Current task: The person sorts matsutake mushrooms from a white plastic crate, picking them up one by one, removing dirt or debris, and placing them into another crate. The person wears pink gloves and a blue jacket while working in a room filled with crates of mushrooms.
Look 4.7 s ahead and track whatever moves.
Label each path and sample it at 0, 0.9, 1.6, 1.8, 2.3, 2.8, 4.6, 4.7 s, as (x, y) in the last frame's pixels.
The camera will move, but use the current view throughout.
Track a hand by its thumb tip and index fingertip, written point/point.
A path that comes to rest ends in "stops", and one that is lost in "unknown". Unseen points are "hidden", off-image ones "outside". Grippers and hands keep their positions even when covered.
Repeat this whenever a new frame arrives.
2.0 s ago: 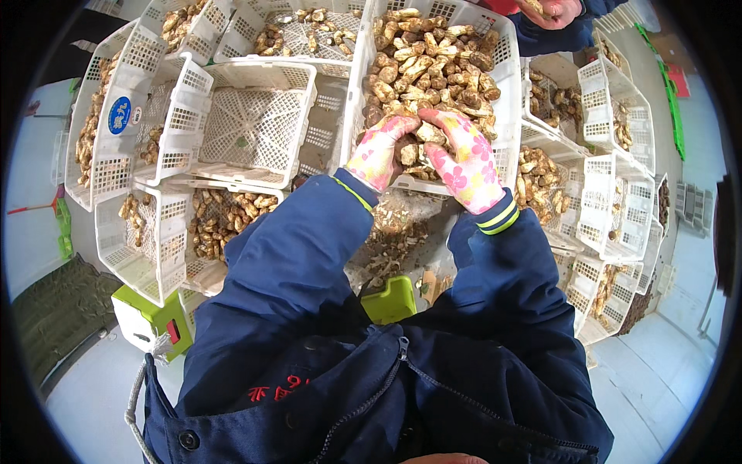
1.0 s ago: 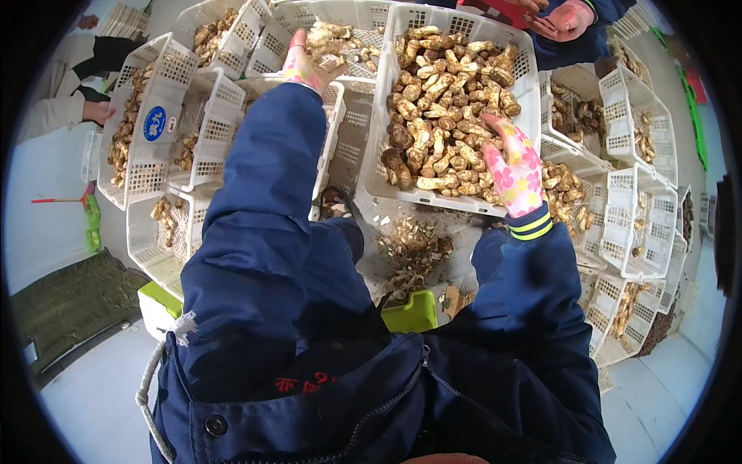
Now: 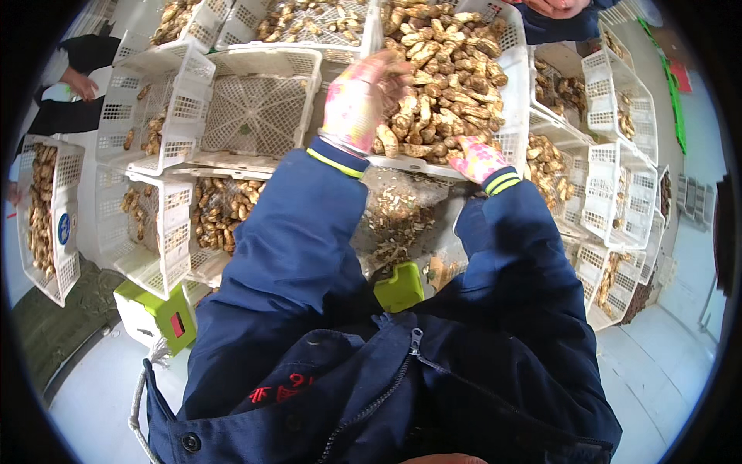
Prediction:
large long-stemmed matsutake: hidden hidden (460, 123) (475, 104) (485, 110) (486, 111) (461, 109) (461, 109)
left hand: (378, 61)/(395, 57) (377, 67)/(399, 65) (450, 131)/(449, 140) (450, 114)/(459, 123) (463, 126)/(466, 142) (461, 125)/(477, 138) (470, 145)/(471, 144) (470, 145)/(471, 144)
right hand: (453, 159)/(462, 141) (431, 158)/(437, 144) (480, 133)/(476, 109) (502, 121)/(499, 101) (488, 121)/(474, 112) (487, 126)/(476, 110) (463, 139)/(474, 118) (463, 138)/(474, 117)

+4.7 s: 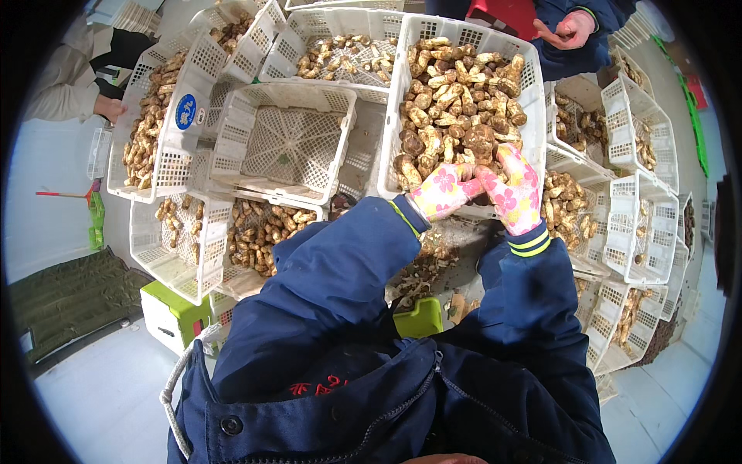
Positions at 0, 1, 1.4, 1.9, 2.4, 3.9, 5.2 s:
large long-stemmed matsutake: (478, 148) (493, 137) (495, 139) (484, 138) (473, 156) hidden hidden
left hand: (485, 183)/(488, 182) (491, 174)/(493, 179) (486, 176)/(486, 177) (476, 183)/(473, 176) (463, 141)/(471, 123) (478, 195)/(483, 185) (490, 178)/(499, 200)
right hand: (479, 176)/(489, 156) (505, 156)/(491, 137) (508, 168)/(504, 148) (497, 162)/(488, 146) (493, 170)/(471, 158) (500, 128)/(500, 117) (525, 166)/(510, 156)

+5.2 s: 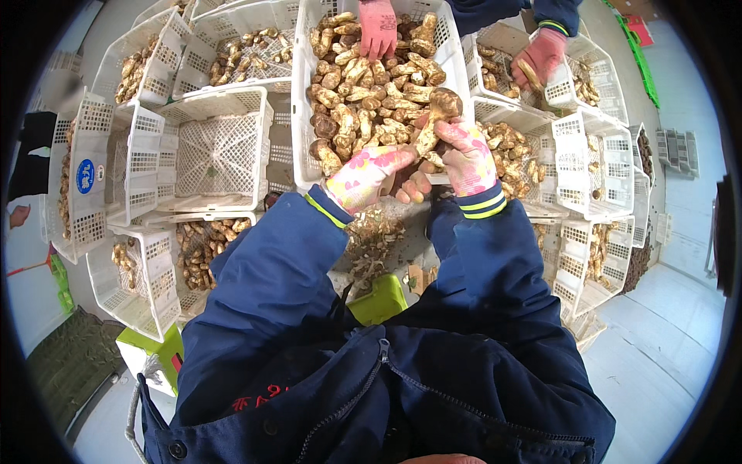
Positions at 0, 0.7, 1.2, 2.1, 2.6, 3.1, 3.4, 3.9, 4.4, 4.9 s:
brown-capped matsutake with curved stem: (436, 119) (447, 110) (496, 114) hidden hidden hidden hidden hidden hidden hidden
matsutake with thick pale stem: hidden hidden hidden hidden (438, 94) (397, 141) (392, 144) (368, 133) (375, 152) (382, 169)
matsutake with tapered white stem: hidden hidden hidden hidden hidden hidden hidden hidden (377, 122) (400, 140)
left hand: (405, 145)/(422, 166) (421, 189)/(424, 188) (422, 183)/(427, 180) (409, 188)/(413, 182) (404, 160)/(410, 155) (399, 138)/(406, 129) (382, 140)/(387, 135) (351, 115)/(382, 112) (371, 136)/(382, 129) (390, 145)/(401, 139)
right hand: (443, 124)/(425, 116) (439, 134)/(453, 125) (504, 121)/(496, 115) (427, 106)/(432, 90) (442, 96)/(439, 95) (412, 136)/(405, 126) (434, 106)/(434, 92) (415, 103)/(421, 94) (418, 113)/(406, 103) (406, 117)/(397, 105)

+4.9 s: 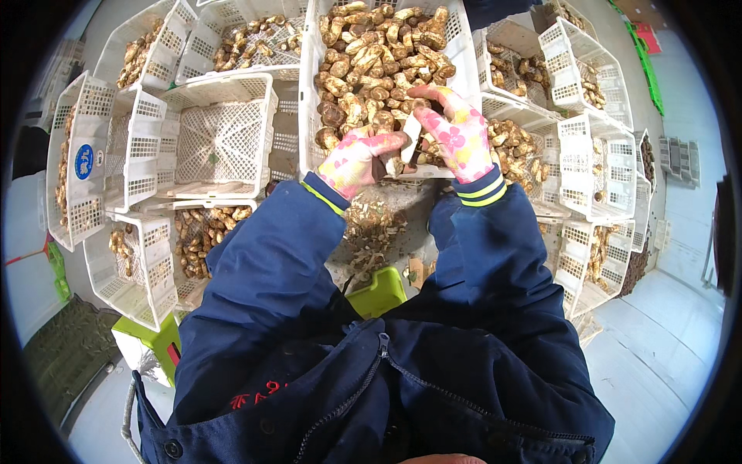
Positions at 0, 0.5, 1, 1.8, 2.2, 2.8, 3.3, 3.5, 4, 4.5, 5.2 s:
matsutake with thick pale stem: (392, 160) (382, 155) (390, 140) (378, 148) (376, 145) (419, 214) (410, 185) (407, 174) (398, 149) (375, 133) (386, 131)
matsutake with tapered white stem: (412, 131) (402, 133) (412, 137) (399, 135) (397, 136) (437, 198) (424, 192) (423, 184) (420, 148) (400, 135) (411, 132)
left hand: (400, 136)/(412, 130) (397, 140)/(402, 126) (361, 97)/(408, 104) (388, 127)/(403, 118) (382, 126)/(402, 122) (434, 217)/(447, 206) (429, 212)/(439, 200) (426, 183)/(436, 187) (355, 101)/(420, 111) (389, 129)/(399, 116) (402, 149)/(400, 121)
right hand: (419, 108)/(409, 95) (423, 110)/(402, 97) (437, 99)/(418, 86) (408, 157)/(404, 153) (402, 168)/(408, 161) (440, 103)/(440, 83) (424, 88)/(428, 70) (417, 90)/(426, 74) (483, 88)/(456, 83) (437, 113)/(414, 109) (419, 138)/(409, 116)

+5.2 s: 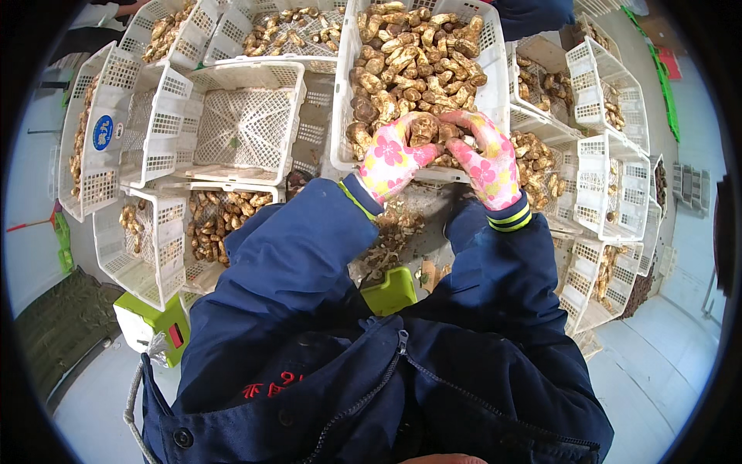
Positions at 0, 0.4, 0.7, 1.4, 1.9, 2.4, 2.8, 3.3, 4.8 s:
matsutake with thick pale stem: (423, 131) (428, 134) (412, 133) (154, 226) hidden hidden hidden hidden hidden
matsutake with tapered white stem: (448, 135) (455, 139) (434, 140) (152, 215) hidden hidden hidden hidden hidden
small dark-capped matsutake: hidden hidden hidden hidden hidden (438, 153) (421, 163) (397, 146) (419, 162)
left hand: (437, 150)/(436, 123) (440, 154)/(435, 127) (428, 130)/(434, 119) (130, 238)/(138, 228) (337, 123)/(354, 106) (430, 151)/(444, 140) (434, 143)/(442, 143) (395, 115)/(412, 118) (433, 129)/(443, 136)
right hand: (455, 142)/(448, 119) (457, 144)/(452, 125) (476, 122)/(466, 104) (454, 141)/(439, 116) (448, 132)/(449, 89) (495, 139)/(492, 114) (445, 98)/(448, 81) (431, 89)/(426, 71) (474, 122)/(454, 114)

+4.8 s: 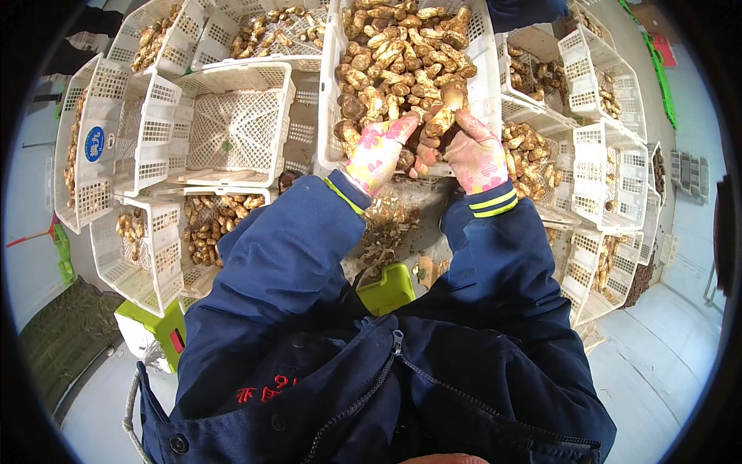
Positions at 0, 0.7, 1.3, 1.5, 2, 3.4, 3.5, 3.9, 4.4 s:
left hand: (418, 124)/(430, 130) (419, 130)/(424, 133) (420, 124)/(439, 121) (424, 127)/(434, 132) (433, 139)/(435, 133) (424, 141)/(429, 139) (432, 142)/(434, 145) (419, 122)/(432, 143) (419, 129)/(428, 144)
right hand: (461, 114)/(440, 107) (442, 117)/(433, 110) (460, 113)/(439, 100) (449, 115)/(436, 99) (460, 114)/(444, 102) (461, 107)/(443, 102) (466, 105)/(447, 96) (450, 110)/(436, 108) (449, 112)/(436, 110)

